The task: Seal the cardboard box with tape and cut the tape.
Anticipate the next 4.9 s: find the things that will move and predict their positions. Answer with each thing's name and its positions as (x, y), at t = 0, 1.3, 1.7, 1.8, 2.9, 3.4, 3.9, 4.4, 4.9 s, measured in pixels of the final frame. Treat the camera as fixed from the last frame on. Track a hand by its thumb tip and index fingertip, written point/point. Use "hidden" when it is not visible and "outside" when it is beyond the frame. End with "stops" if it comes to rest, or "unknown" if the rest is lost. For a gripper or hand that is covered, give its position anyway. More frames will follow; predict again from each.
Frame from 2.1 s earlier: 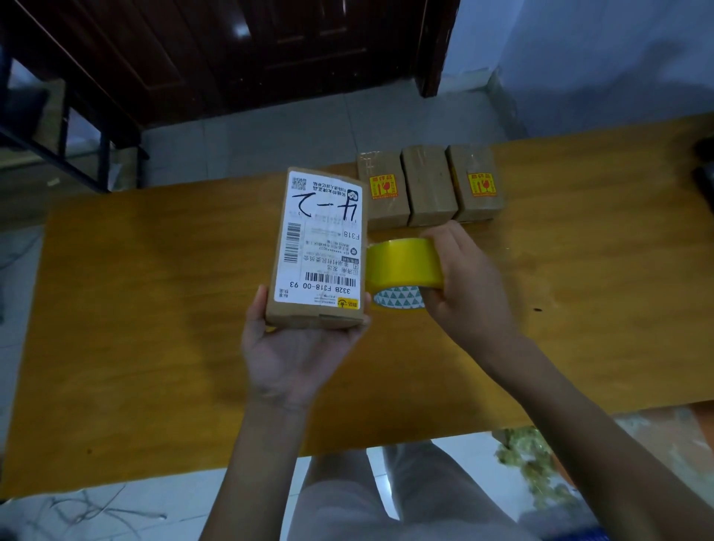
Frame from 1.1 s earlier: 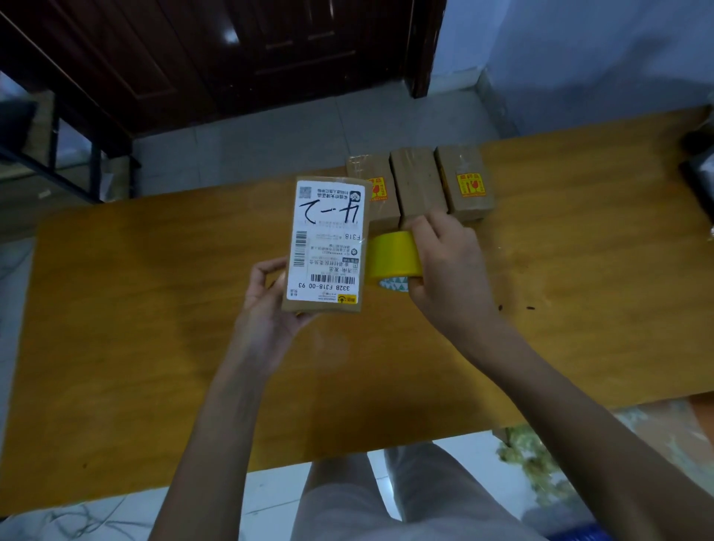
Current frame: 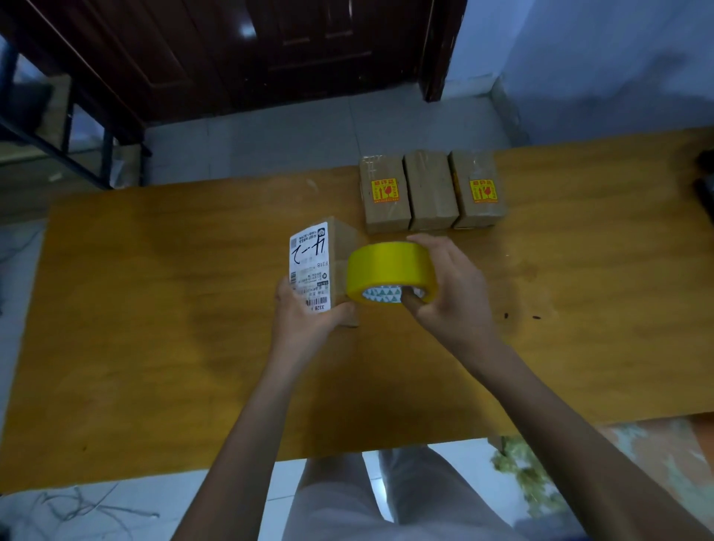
cardboard box with white shipping label: (324, 270) (309, 251) (312, 228) (311, 223) hidden hidden (343, 208) (359, 215) (360, 247)
yellow roll of packing tape: (392, 272) (439, 265) (429, 254) (425, 250) (417, 243) (412, 242) (420, 236) (422, 253) (416, 272)
left hand: (354, 307)/(306, 278) (310, 280)/(319, 272) (305, 261)/(331, 237) (299, 253)/(325, 226) unknown
right hand: (401, 291)/(414, 239) (468, 271)/(460, 232) (451, 262)/(456, 220) (447, 261)/(452, 217) (437, 241)/(433, 207) (430, 252)/(434, 207) (440, 243)/(431, 201) (431, 256)/(422, 214) (432, 253)/(419, 230)

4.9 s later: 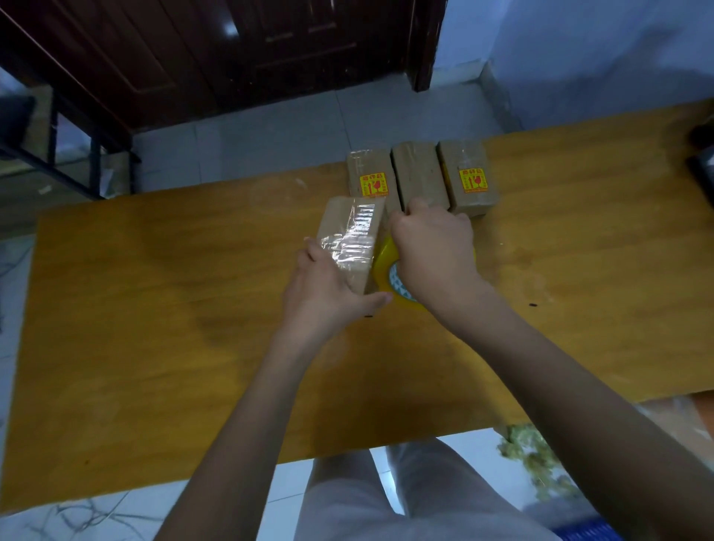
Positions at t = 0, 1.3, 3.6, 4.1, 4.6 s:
cardboard box with white shipping label: (349, 245) (297, 257) hidden (330, 229) (342, 247)
yellow roll of packing tape: (406, 268) (441, 257) (412, 242) (410, 241) (409, 253)
left hand: (390, 301)/(314, 239) (309, 276)/(289, 272) unknown
right hand: (421, 247)/(407, 225) (471, 267)/(464, 224) (440, 247)/(429, 210) (441, 231)/(421, 208) (435, 247)/(417, 218)

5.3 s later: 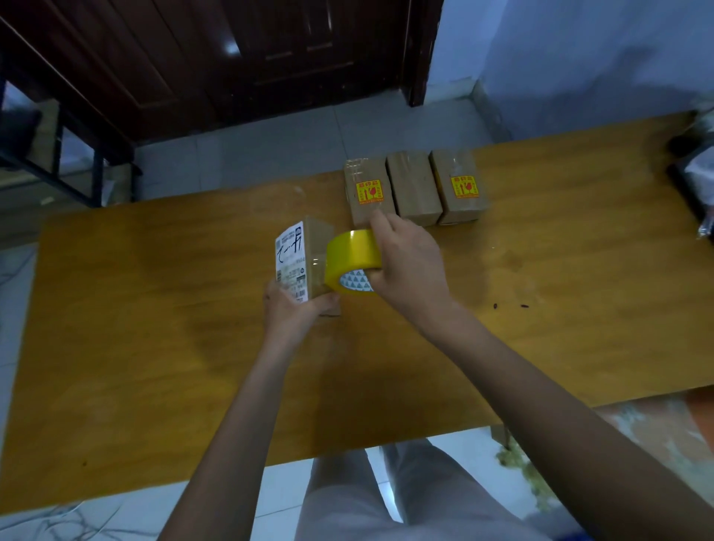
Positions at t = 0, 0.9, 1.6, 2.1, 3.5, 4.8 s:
cardboard box with white shipping label: (306, 265) (283, 254) (281, 226) (281, 229) (306, 321) (335, 335)
yellow roll of packing tape: (359, 261) (410, 240) (382, 236) (382, 234) (398, 309) (407, 322)
left hand: (343, 297)/(293, 280) (298, 275)/(288, 272) (263, 257)/(302, 230) (265, 260)/(305, 232) (287, 345)/(319, 330) (331, 289)/(325, 290)
right hand: (375, 270)/(373, 227) (436, 254)/(445, 212) (405, 250)/(419, 206) (409, 243)/(410, 202) (421, 310)/(411, 290) (430, 337)/(414, 305)

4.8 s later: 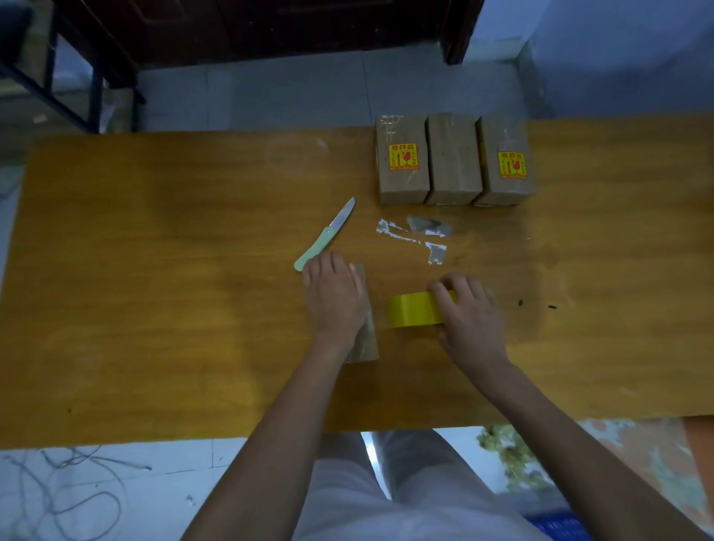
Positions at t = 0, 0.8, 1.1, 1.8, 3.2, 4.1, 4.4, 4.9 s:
cardboard box with white shipping label: (346, 312) (323, 313) (322, 314) (307, 312) (271, 310) (271, 308) (271, 308) (262, 311)
yellow roll of packing tape: (426, 309) (433, 310) (447, 309) (461, 296) (441, 291) stops
small knife with pale green handle: (325, 235) (325, 235) (325, 235) (325, 235) (311, 233) (297, 342) (291, 334) (289, 314)
left hand: (348, 263)/(340, 261) (329, 268)/(319, 273) (330, 268)/(319, 273) (307, 265)/(298, 273) (271, 264)/(266, 273) (272, 263)/(265, 271) (271, 262)/(265, 270) (262, 261)/(263, 272)
right hand: (449, 328)/(437, 293) (460, 325)/(453, 293) (474, 320)/(469, 286) (485, 312)/(486, 281) (306, 238)/(326, 246) (310, 355)/(314, 369) (306, 347)/(312, 362) (314, 328)/(313, 348)

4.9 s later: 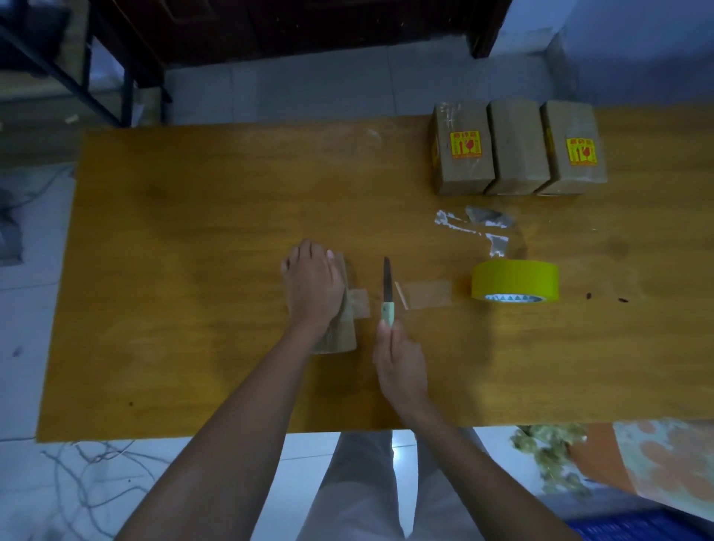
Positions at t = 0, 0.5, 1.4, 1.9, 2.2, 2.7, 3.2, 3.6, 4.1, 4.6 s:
cardboard box with white shipping label: (322, 303) (321, 303) (313, 302) (316, 301) (353, 247) (396, 231) (399, 230) (399, 230) (409, 198) (400, 209)
small knife with pale green handle: (388, 302) (371, 229) (349, 206) stops
left hand: (325, 252)/(321, 264) (308, 250)/(313, 267) (301, 249)/(309, 266) (317, 249)/(318, 266) (345, 234)/(315, 231) (370, 227)/(375, 240) (387, 220)/(375, 234) (368, 211)/(384, 228) (375, 171)/(404, 208) (393, 171)/(384, 198)
right hand: (383, 321)/(377, 342) (392, 236)/(403, 231) (322, 293)/(317, 307) (316, 301)/(335, 300) (375, 244)/(364, 250) (420, 216)/(411, 247) (407, 222)/(406, 261) (429, 213)/(415, 260) (450, 188)/(421, 208) (405, 183)/(419, 208)

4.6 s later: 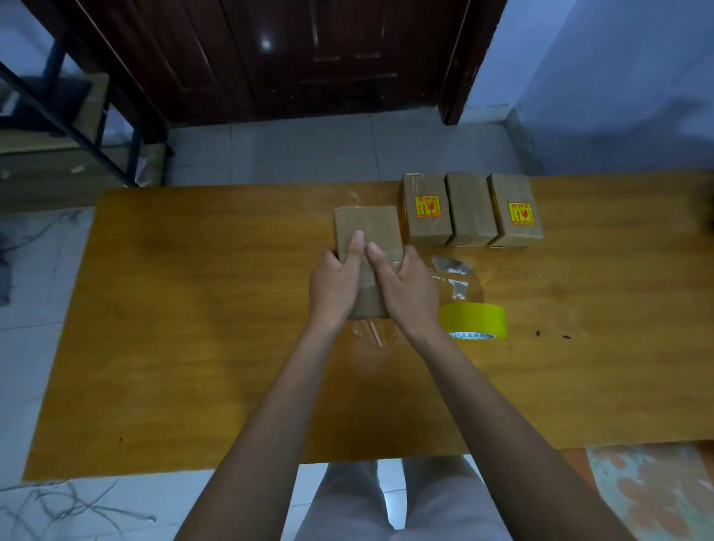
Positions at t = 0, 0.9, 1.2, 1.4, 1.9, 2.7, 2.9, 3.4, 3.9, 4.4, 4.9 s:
cardboard box with white shipping label: (369, 262) (375, 263) (372, 270) (374, 260) (370, 265) (362, 286) (355, 280) (359, 290) (361, 287) (362, 282) (360, 274)
left hand: (362, 233)/(357, 252) (357, 261)/(369, 265) (334, 261)/(367, 267) (333, 257)/(364, 260) (325, 273)/(355, 275) (355, 273)/(346, 283) (345, 271)/(342, 281) (348, 275)/(340, 288) (337, 276)/(364, 285) (327, 273)/(359, 283) (319, 276)/(295, 275)
right hand: (371, 243)/(385, 261) (402, 253)/(387, 283) (412, 255)/(381, 277) (403, 254)/(376, 258) (399, 278)/(386, 275) (364, 280)/(377, 274) (358, 274)/(372, 271) (355, 285)/(368, 291) (391, 269)/(359, 280) (406, 282)/(375, 290) (370, 293)/(401, 261)

